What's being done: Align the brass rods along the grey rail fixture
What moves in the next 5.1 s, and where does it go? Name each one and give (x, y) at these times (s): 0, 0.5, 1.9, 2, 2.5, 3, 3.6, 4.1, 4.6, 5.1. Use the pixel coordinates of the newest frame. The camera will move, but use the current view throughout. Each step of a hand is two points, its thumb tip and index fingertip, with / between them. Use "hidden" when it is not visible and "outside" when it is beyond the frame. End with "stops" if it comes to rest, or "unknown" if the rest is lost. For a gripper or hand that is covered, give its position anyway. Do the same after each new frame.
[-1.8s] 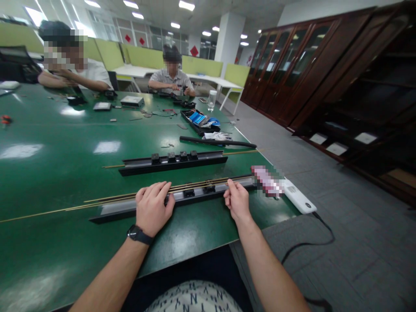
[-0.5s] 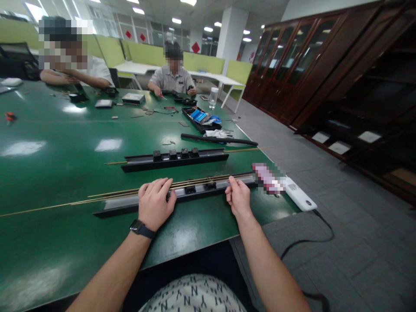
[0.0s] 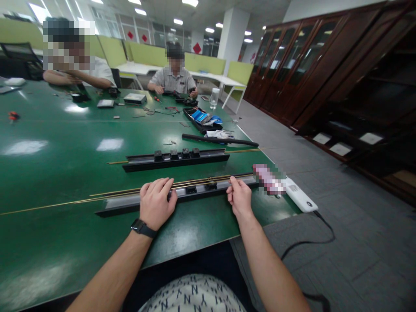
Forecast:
right hand: (231, 174)/(232, 184) (231, 174)/(232, 184) (227, 176)/(228, 184) (227, 176)/(228, 184) (231, 175)/(232, 184) (229, 175)/(230, 184) (226, 176)/(228, 184) (229, 175)/(230, 183) (223, 176)/(224, 184) (225, 175)/(226, 183)

